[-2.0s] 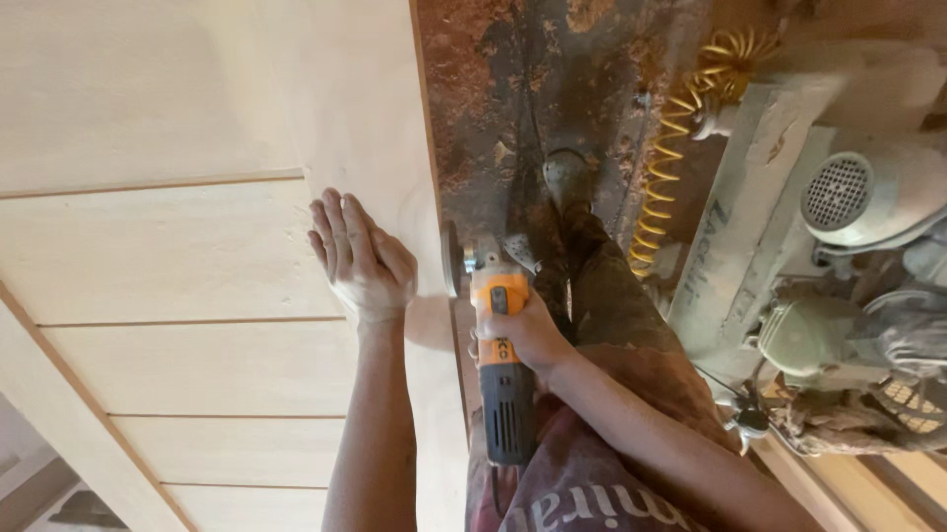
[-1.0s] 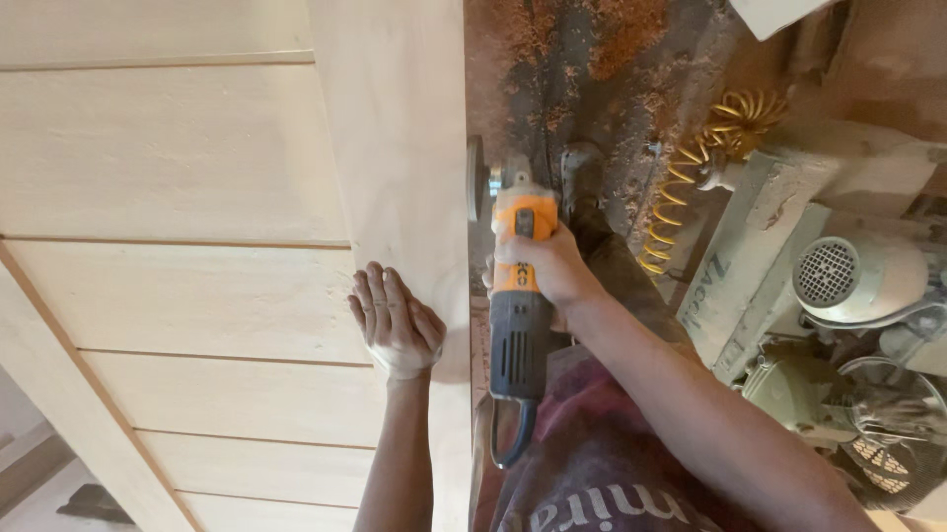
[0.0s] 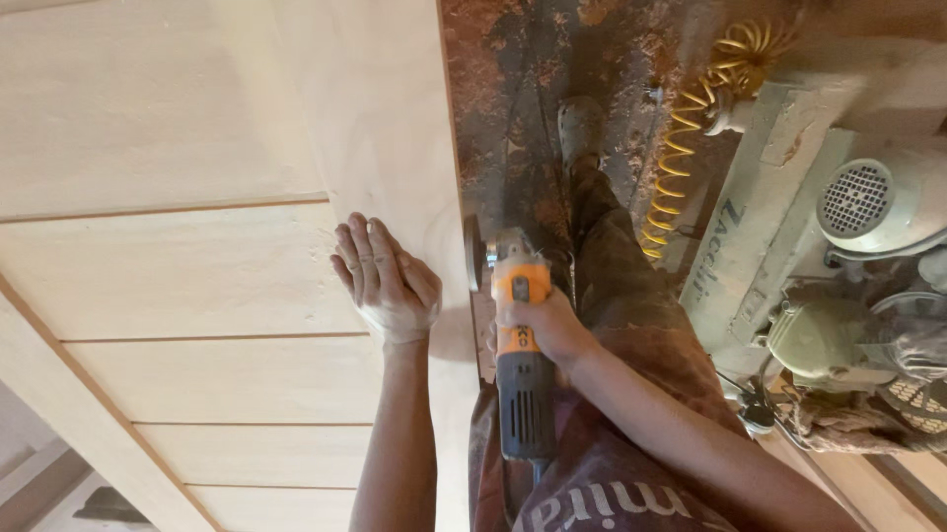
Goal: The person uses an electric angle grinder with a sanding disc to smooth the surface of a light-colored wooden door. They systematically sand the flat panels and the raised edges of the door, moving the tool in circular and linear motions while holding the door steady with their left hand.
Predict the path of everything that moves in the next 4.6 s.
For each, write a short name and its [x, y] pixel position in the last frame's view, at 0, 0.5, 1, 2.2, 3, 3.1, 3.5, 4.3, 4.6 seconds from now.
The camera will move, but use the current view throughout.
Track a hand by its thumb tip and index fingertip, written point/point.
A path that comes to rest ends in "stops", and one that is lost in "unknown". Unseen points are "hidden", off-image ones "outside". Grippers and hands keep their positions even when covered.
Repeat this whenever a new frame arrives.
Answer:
orange and black angle grinder: [522, 341] [523, 249] [514, 101] [518, 344] [512, 134] [511, 100] outside outside outside
left hand: [401, 255]/[370, 221] [399, 257]/[370, 222] [401, 258]/[370, 224] [397, 259]/[363, 223] outside outside outside outside outside
right hand: [503, 318]/[500, 299] [497, 216]/[494, 194] [485, 60]/[483, 61] [495, 309]/[494, 292] [479, 96]/[483, 82] [483, 63]/[483, 48] outside outside outside

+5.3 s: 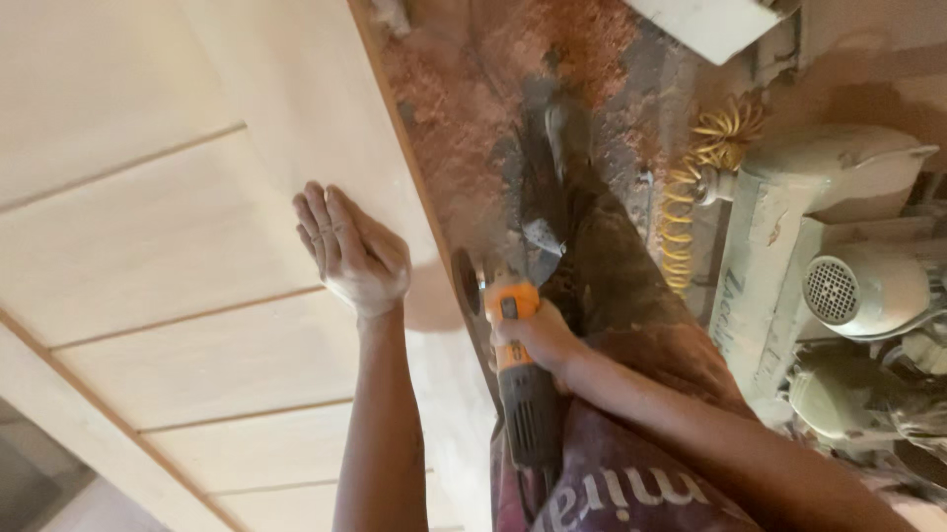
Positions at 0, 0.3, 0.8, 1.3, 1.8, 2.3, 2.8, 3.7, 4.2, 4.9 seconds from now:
orange and black angle grinder: [516, 356] [501, 265] [453, 92] outside [478, 220] [473, 178] outside [476, 183] [448, 52] outside
left hand: [359, 216]/[325, 181] [364, 223]/[330, 184] [363, 228]/[334, 197] [358, 222]/[330, 192] [361, 223]/[329, 186] [364, 226]/[337, 195] [364, 220]/[341, 190] [364, 225]/[338, 194] [366, 221]/[344, 193] [371, 79]/[264, 120]
right hand: [494, 330]/[494, 311] [473, 239]/[474, 226] [415, 68]/[421, 54] outside [444, 189]/[451, 163] [440, 153]/[444, 138] outside [445, 151]/[445, 120] [408, 26]/[413, 26] outside

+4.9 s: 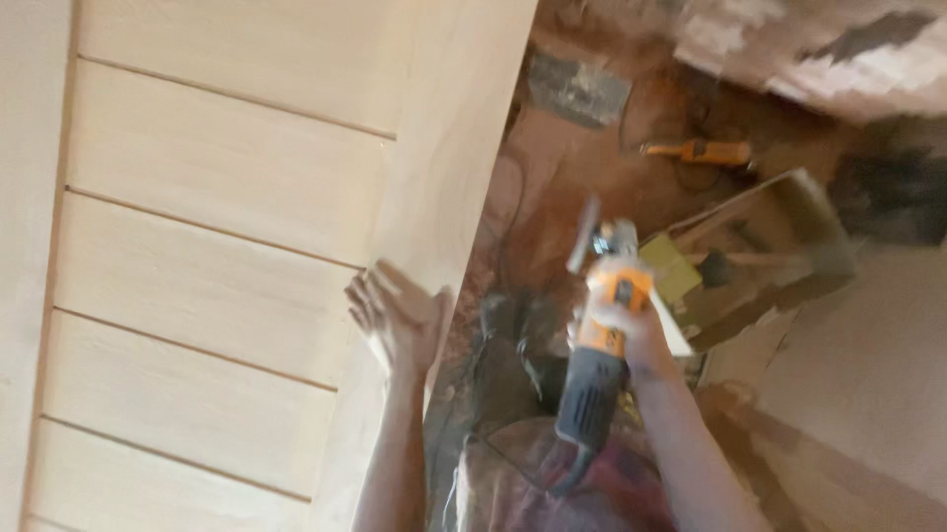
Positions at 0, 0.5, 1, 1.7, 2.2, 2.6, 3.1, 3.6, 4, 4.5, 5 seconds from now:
orange and black angle grinder: [604, 335] [680, 395] [740, 388] [742, 393] [679, 363] [590, 384] [585, 349] [640, 236] [672, 156] [678, 140] [635, 241]
left hand: [445, 294]/[364, 275] [478, 241]/[390, 200] [459, 255]/[388, 228] [560, 296]/[494, 277] [543, 190]/[499, 151] [540, 169]/[504, 138] [546, 170]/[508, 139] [545, 164]/[506, 134] [548, 156]/[509, 130] [540, 168]/[503, 139] [541, 171]/[503, 145]
right hand: [599, 311]/[596, 283] [686, 376]/[675, 352] [735, 368]/[724, 345] [736, 369]/[726, 344] [674, 345]/[671, 316] [582, 362]/[587, 331] [582, 326]/[577, 306] [636, 209]/[626, 200] [668, 129]/[659, 127] [673, 106]/[667, 99] [630, 215]/[622, 204]

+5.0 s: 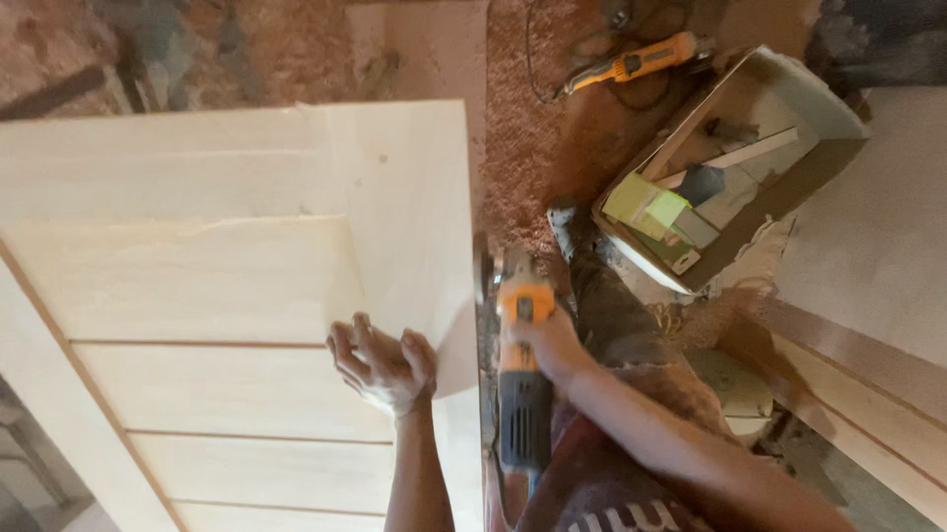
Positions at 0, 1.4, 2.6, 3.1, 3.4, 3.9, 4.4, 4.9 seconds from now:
orange and black angle grinder: [522, 359] [525, 285] [522, 276] [520, 287] [519, 382] [518, 467] [516, 428] [514, 351]
right hand: [508, 336]/[506, 308] [506, 258]/[508, 237] [501, 253]/[510, 223] [504, 257]/[514, 227] [501, 359]/[510, 322] [499, 451]/[510, 412] [497, 405]/[499, 387] [496, 324]/[500, 302]

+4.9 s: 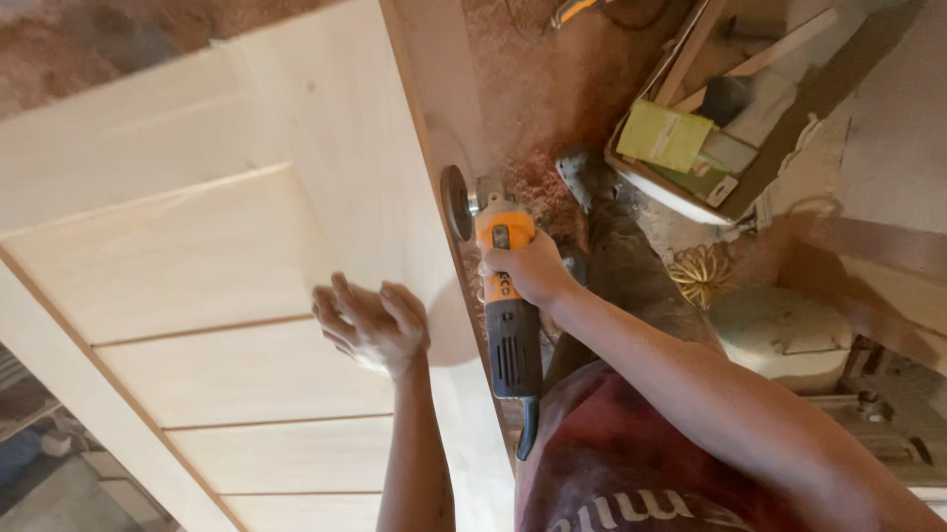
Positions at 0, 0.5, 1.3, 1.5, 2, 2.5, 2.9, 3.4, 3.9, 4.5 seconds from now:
orange and black angle grinder: [507, 288] [483, 165] [516, 339] [527, 400] [527, 406] [508, 298] [489, 196] [477, 146] [520, 355] [517, 358]
right hand: [483, 260]/[486, 238] [452, 135]/[460, 119] [489, 309]/[490, 280] [503, 371]/[505, 336] [502, 387]/[510, 358] [484, 275]/[486, 259] [460, 172]/[464, 151] [443, 115]/[449, 105] [500, 328]/[500, 304] [490, 340]/[491, 324]

